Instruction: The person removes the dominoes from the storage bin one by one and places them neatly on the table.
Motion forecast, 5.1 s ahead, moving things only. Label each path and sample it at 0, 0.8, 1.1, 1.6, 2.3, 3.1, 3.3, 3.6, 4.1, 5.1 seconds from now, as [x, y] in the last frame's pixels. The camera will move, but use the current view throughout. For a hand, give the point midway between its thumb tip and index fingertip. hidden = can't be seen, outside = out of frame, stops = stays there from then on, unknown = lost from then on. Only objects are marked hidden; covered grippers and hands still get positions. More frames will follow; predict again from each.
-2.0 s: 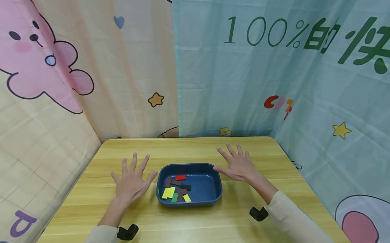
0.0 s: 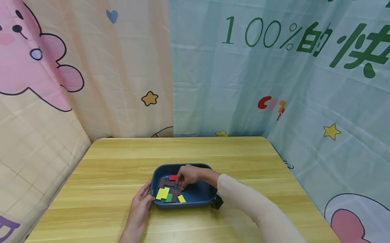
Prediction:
black domino: [179, 186] [183, 180] [193, 172] [207, 165] [225, 168] [228, 172] stops
right hand: [177, 189] [183, 182] [192, 174] [208, 166] [225, 168] [228, 173] [227, 173] [228, 172] [225, 163] [204, 162]

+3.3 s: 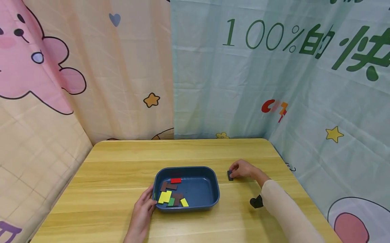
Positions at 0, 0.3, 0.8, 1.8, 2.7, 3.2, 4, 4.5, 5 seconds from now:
right hand: [229, 175] [229, 175] [227, 166] [206, 165] [180, 179] [172, 189] [172, 195] stops

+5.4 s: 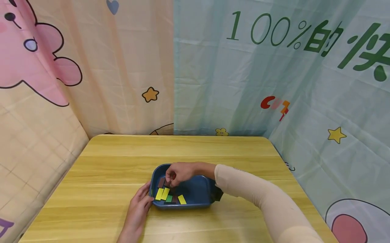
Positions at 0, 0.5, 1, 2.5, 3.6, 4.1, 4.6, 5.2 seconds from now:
brown domino: [170, 184] [176, 171] [192, 165] [232, 167] [236, 174] stops
right hand: [169, 186] [174, 174] [190, 166] [230, 168] [235, 174] [236, 173] [233, 166] [225, 164]

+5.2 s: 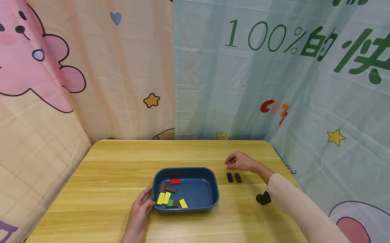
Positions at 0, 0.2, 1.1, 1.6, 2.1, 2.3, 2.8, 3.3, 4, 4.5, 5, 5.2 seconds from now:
yellow domino: [183, 203] [183, 203] [183, 203] [183, 203] [183, 203] [183, 203] [182, 203] [183, 199] [182, 190] [192, 178] [206, 172] [214, 170]
right hand: [225, 167] [222, 168] [201, 172] [188, 176] [179, 190] [179, 195] [181, 204] [178, 201] [178, 192] [186, 180] [200, 172] [209, 169]

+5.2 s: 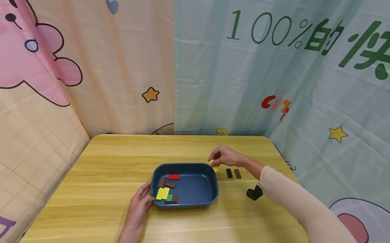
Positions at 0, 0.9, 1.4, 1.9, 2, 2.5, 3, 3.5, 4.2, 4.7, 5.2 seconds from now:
yellow domino: [214, 166] [244, 168] [245, 173] [246, 174] [245, 174] [245, 174] [245, 174] [245, 174] [245, 174] hidden hidden
right hand: [209, 165] [240, 166] [241, 171] [241, 172] [241, 172] [242, 169] [236, 163] [222, 161] [202, 166] [185, 170] [175, 178]

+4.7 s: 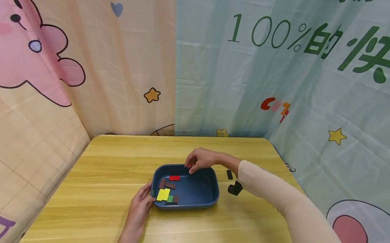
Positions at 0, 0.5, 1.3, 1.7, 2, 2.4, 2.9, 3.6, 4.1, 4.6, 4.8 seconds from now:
brown domino: [175, 199] [175, 199] [175, 199] [175, 198] [175, 199] [176, 199] [176, 199] [175, 190] [184, 177] [195, 171] [198, 169]
right hand: [186, 171] [176, 178] [172, 196] [172, 198] [173, 199] [174, 198] [177, 200] [176, 191] [181, 179] [192, 173] [196, 171]

